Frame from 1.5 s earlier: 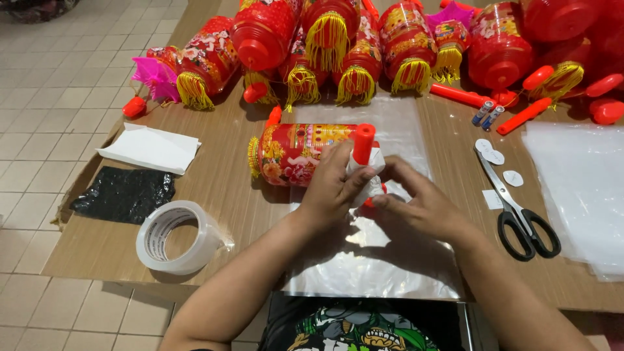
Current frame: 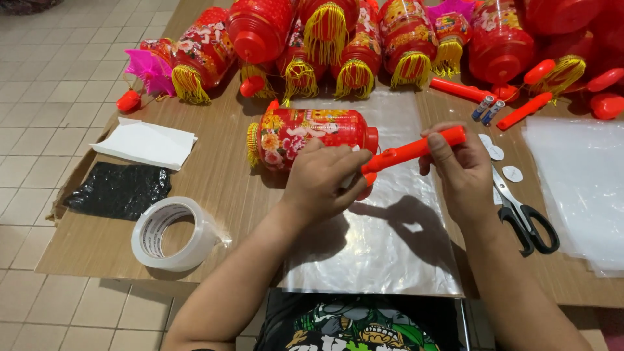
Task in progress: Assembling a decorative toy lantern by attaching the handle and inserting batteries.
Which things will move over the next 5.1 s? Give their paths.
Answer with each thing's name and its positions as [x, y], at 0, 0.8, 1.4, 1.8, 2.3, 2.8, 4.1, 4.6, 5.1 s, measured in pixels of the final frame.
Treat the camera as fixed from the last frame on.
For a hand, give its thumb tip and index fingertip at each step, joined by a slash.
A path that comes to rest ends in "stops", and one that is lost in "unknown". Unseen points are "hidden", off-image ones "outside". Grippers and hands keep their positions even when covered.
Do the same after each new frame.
red plastic lantern handle: [411, 150] [393, 166] [397, 161] [395, 161] [397, 160] [398, 158] [377, 162] [374, 163] [373, 166]
crumpled white tissue: [351, 166] [354, 174] [202, 159] [226, 166] [252, 174] [376, 163] [340, 154] stops
left hand: [367, 172]/[370, 157] [375, 166]/[377, 154] [224, 149]/[205, 139] [284, 149]/[285, 137] [260, 171]/[259, 157] [393, 171]/[378, 152] [335, 125]/[327, 161] [331, 124]/[324, 163] [334, 128]/[322, 163]
right hand: [434, 139]/[426, 137] [398, 160]/[397, 153] [413, 148]/[409, 143] [413, 149]/[409, 145] [415, 149]/[410, 143] [415, 148]/[412, 149] [392, 173]/[397, 161] [390, 176]/[395, 166] [389, 178]/[396, 167]

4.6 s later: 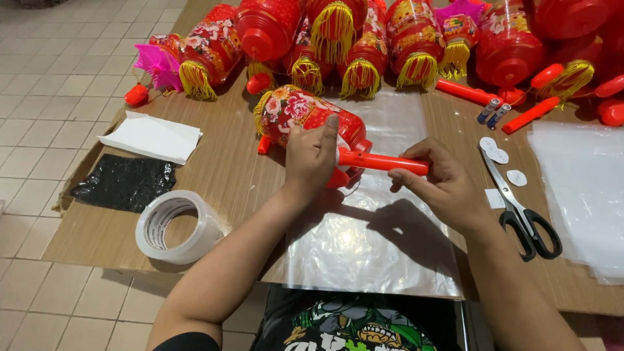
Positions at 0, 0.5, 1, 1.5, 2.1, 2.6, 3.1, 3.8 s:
red plastic lantern handle: [377, 162] [377, 164] [376, 166] [376, 165] [375, 160] [374, 162] [398, 184] [373, 154]
crumpled white tissue: [341, 150] [341, 148] [340, 149] [341, 149] [338, 145] [349, 151] [356, 150] [338, 130]
left hand: [336, 122]/[328, 160] [339, 125]/[326, 161] [338, 126]/[326, 163] [339, 126]/[327, 164] [335, 122]/[326, 152] [347, 132]/[333, 158] [333, 137]/[343, 135] [323, 125]/[332, 129]
right hand: [393, 175]/[399, 165] [393, 177]/[400, 166] [391, 184]/[402, 166] [394, 178]/[402, 165] [395, 176]/[408, 158] [394, 176]/[402, 155] [404, 163]/[377, 151] [392, 173]/[387, 157]

